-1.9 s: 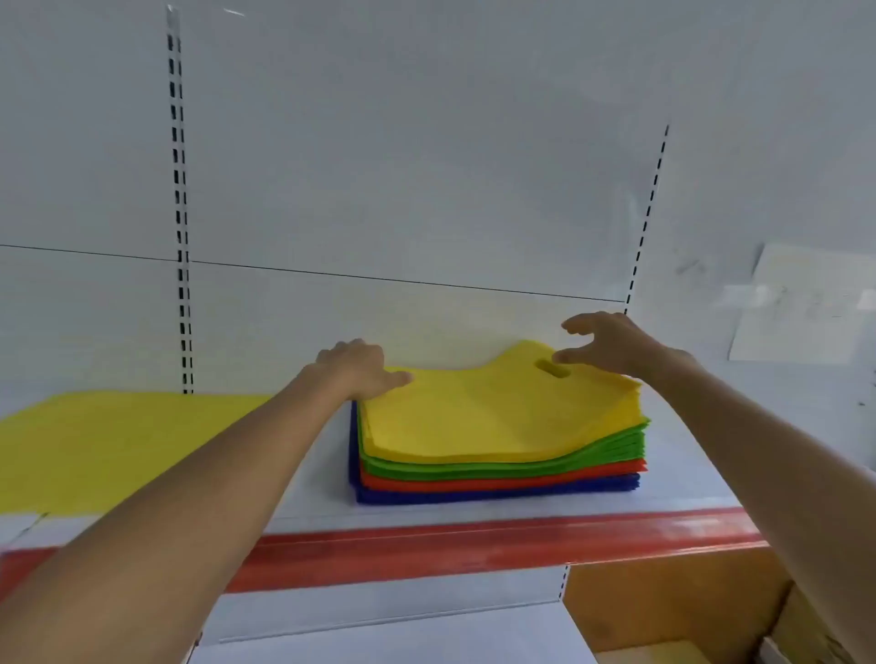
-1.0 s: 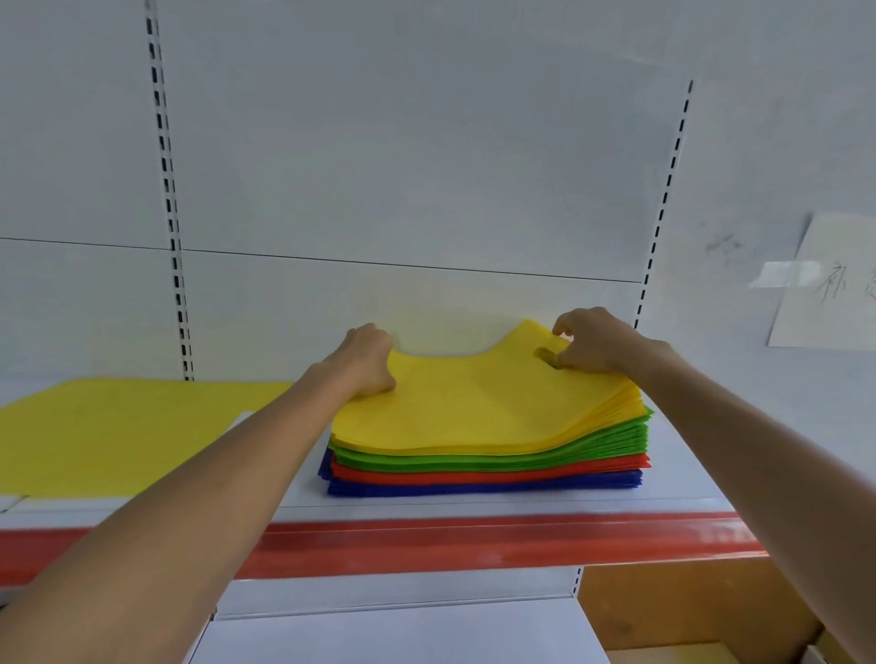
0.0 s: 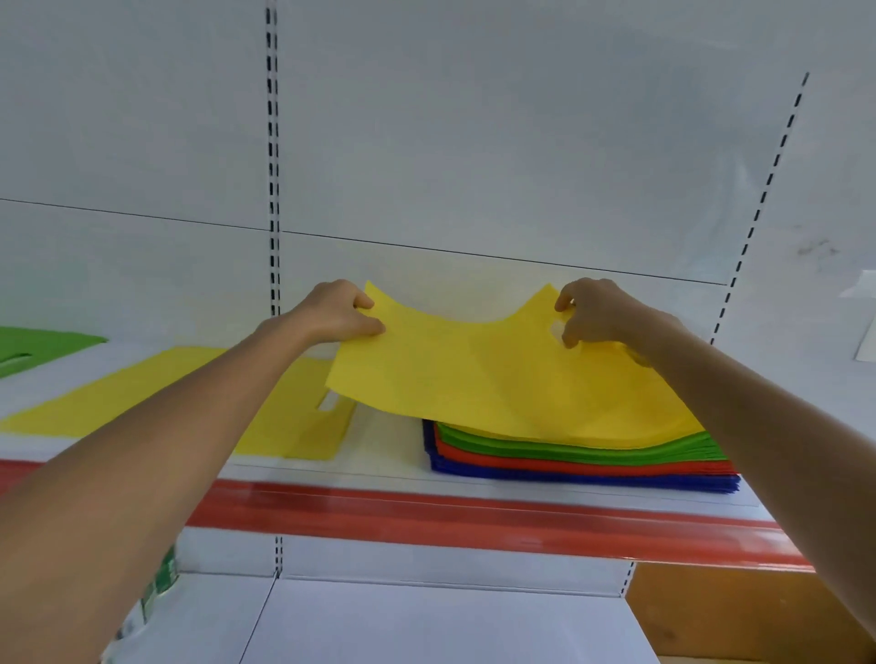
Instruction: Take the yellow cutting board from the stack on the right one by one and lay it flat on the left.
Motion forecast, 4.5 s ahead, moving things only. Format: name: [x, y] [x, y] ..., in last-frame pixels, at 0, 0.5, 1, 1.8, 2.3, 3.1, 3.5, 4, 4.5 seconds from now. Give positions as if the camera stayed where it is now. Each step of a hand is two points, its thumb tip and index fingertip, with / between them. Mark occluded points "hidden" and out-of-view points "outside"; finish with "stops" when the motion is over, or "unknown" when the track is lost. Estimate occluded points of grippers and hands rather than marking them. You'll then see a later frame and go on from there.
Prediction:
yellow cutting board sheet: [486, 372] [242, 365] [211, 397] [209, 398] [220, 397] stops
yellow cutting board sheet: [575, 440] [575, 440] [575, 440] [575, 440] [575, 440] [575, 440] [555, 390] stops
left hand: [385, 323]/[371, 294] [169, 313]/[164, 292] [137, 362]/[138, 336] [139, 355]/[140, 341] [315, 318]/[312, 309] [465, 372]/[445, 347] [460, 366]/[431, 376] [465, 368]/[441, 367] [464, 371]/[431, 388]
right hand: [565, 342]/[557, 308] [356, 336]/[370, 315] [315, 385]/[343, 367] [318, 380]/[348, 375] [416, 315]/[428, 293] [625, 354]/[645, 329] [617, 346]/[631, 332] [625, 344]/[637, 341] [621, 345]/[642, 343]

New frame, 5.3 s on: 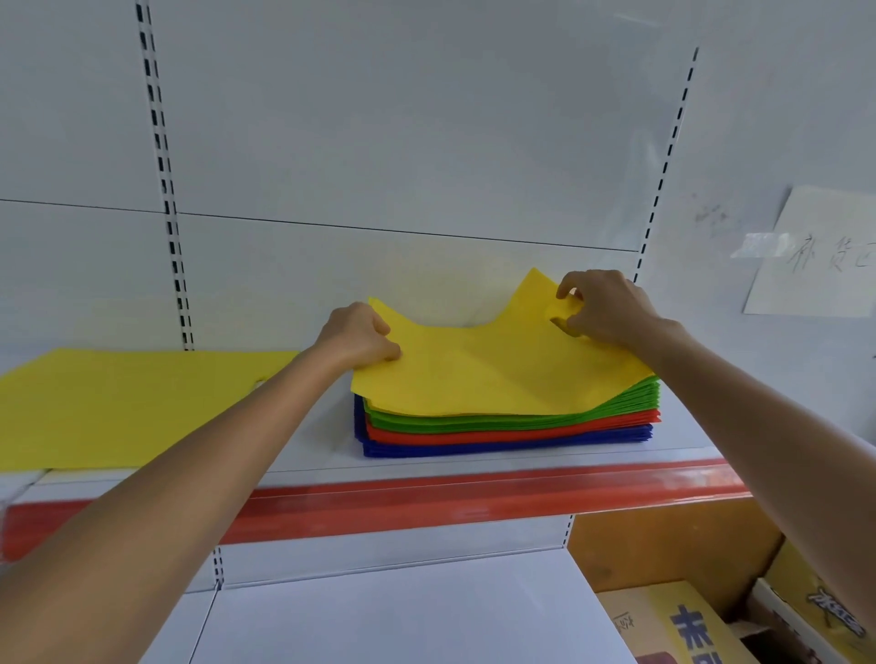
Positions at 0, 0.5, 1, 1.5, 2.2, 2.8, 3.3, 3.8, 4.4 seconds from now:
yellow cutting board sheet: [493, 363] [363, 328] [364, 330] [472, 335] [487, 347] [304, 293] [89, 345] [107, 400] [100, 408]
yellow cutting board sheet: hidden [288, 386] [249, 407] [298, 379] stops
left hand: [400, 346]/[388, 321] [251, 298]/[249, 264] [262, 304]/[260, 272] [368, 277]/[368, 254] [394, 350]/[365, 341] [192, 257]/[201, 257] outside outside [109, 331]/[118, 327]
right hand: [561, 319]/[559, 291] [459, 283]/[456, 257] [463, 284]/[464, 258] [572, 287]/[571, 260] [550, 268]/[544, 236] [427, 236]/[430, 207] [253, 308]/[278, 285] [270, 359]/[289, 340] [340, 309]/[363, 303]

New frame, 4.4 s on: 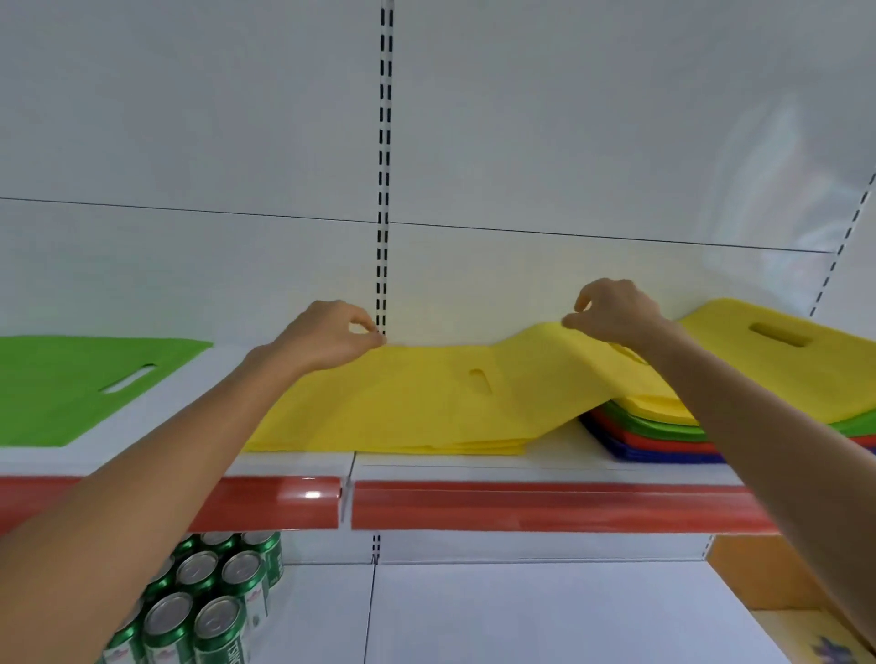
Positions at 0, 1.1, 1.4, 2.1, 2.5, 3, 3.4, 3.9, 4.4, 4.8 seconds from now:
yellow cutting board sheet: [550, 376] [589, 367] [607, 364] [702, 351] [731, 356] [579, 312] [417, 348] [390, 396] [385, 401] [385, 401]
left hand: [383, 332]/[378, 328] [570, 349]/[556, 348] [572, 350]/[557, 352] [586, 338]/[556, 335] [599, 332]/[586, 320] [464, 289]/[451, 273] [304, 321]/[295, 303] [289, 379]/[279, 358] [351, 331]/[346, 314] [580, 327]/[572, 320]
right hand: [565, 316]/[579, 310] [638, 354]/[648, 346] [651, 340]/[649, 320] [783, 307]/[779, 279] [817, 299]/[819, 265] [685, 264]/[690, 235] [525, 310]/[537, 281] [488, 376]/[506, 359] [518, 302]/[527, 291] [768, 292]/[768, 280]

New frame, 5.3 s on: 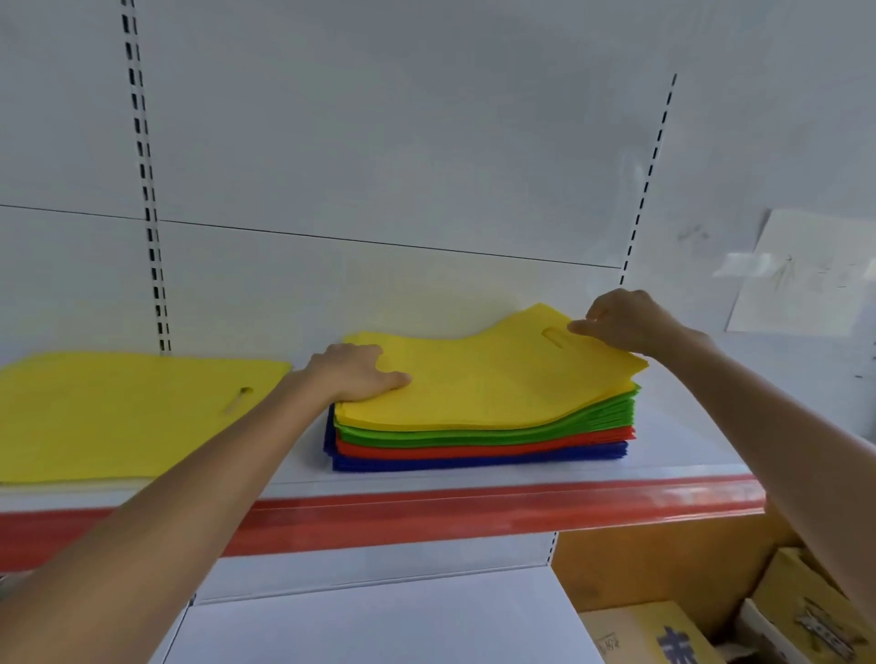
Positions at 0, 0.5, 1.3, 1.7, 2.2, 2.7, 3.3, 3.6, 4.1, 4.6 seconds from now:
yellow cutting board sheet: [486, 378] [481, 374] [471, 371] [359, 326] [143, 362] [104, 416] stops
left hand: [409, 374]/[380, 346] [405, 369]/[379, 376] [374, 336]/[364, 302] [249, 292]/[241, 260] [6, 332]/[9, 288] outside outside [131, 336]/[137, 309] [372, 344]/[358, 327] [403, 373]/[377, 350]
right hand: [565, 324]/[589, 323] [552, 323]/[576, 314] [544, 333]/[537, 303] [462, 295]/[467, 265] [264, 330]/[290, 300] [215, 393]/[250, 374] [215, 381]/[251, 361] [310, 302]/[326, 289] [551, 327]/[569, 312] [547, 336]/[566, 319]

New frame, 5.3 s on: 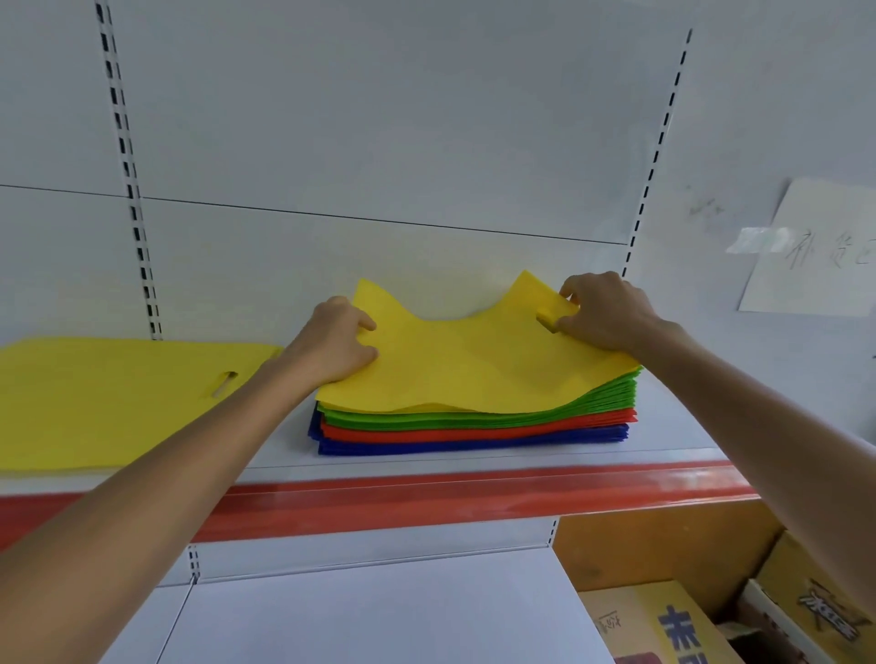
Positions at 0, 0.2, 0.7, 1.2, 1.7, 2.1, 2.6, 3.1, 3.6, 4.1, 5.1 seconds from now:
yellow cutting board sheet: [472, 359] [475, 356] [421, 320] [131, 316] [77, 398] [82, 398] [80, 396] [90, 401] stops
left hand: [378, 343]/[375, 315] [366, 329]/[373, 313] [299, 286]/[298, 250] outside/[2, 247] outside outside outside [116, 290]/[132, 270] [365, 330]/[346, 305] [377, 351]/[353, 334] [377, 351]/[357, 332]
right hand: [548, 315]/[561, 288] [558, 311]/[564, 273] [522, 273]/[523, 244] [276, 274]/[296, 239] [209, 378]/[242, 349] [213, 381]/[250, 368] [214, 371]/[246, 365] [318, 254]/[329, 240] [558, 305]/[570, 293] [545, 323]/[572, 315] [554, 297]/[550, 296]

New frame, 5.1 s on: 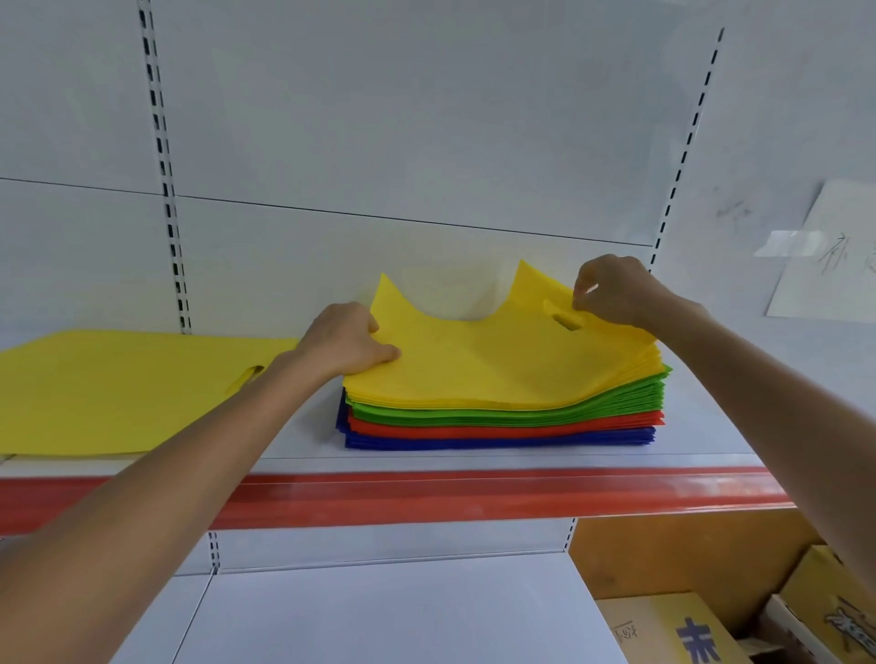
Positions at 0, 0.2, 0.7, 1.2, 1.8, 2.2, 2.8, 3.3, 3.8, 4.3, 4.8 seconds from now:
yellow cutting board sheet: [490, 353] [487, 347] [371, 305] [188, 306] [150, 392] [151, 390] [130, 388] stops
left hand: [400, 349]/[379, 330] [391, 327]/[368, 293] [259, 289]/[248, 254] [24, 291]/[29, 256] outside outside [45, 286]/[59, 266] [372, 319]/[367, 298] [420, 351]/[395, 330] [418, 346]/[386, 340] [406, 326]/[406, 316]
right hand: [577, 297]/[573, 297] [582, 288]/[572, 271] [472, 273]/[487, 242] [292, 282]/[322, 262] [226, 364]/[266, 359] [248, 373]/[271, 375] [269, 272]/[289, 264] [559, 293]/[575, 280] [566, 320]/[596, 322] [561, 314]/[585, 308] [570, 314]/[585, 300]

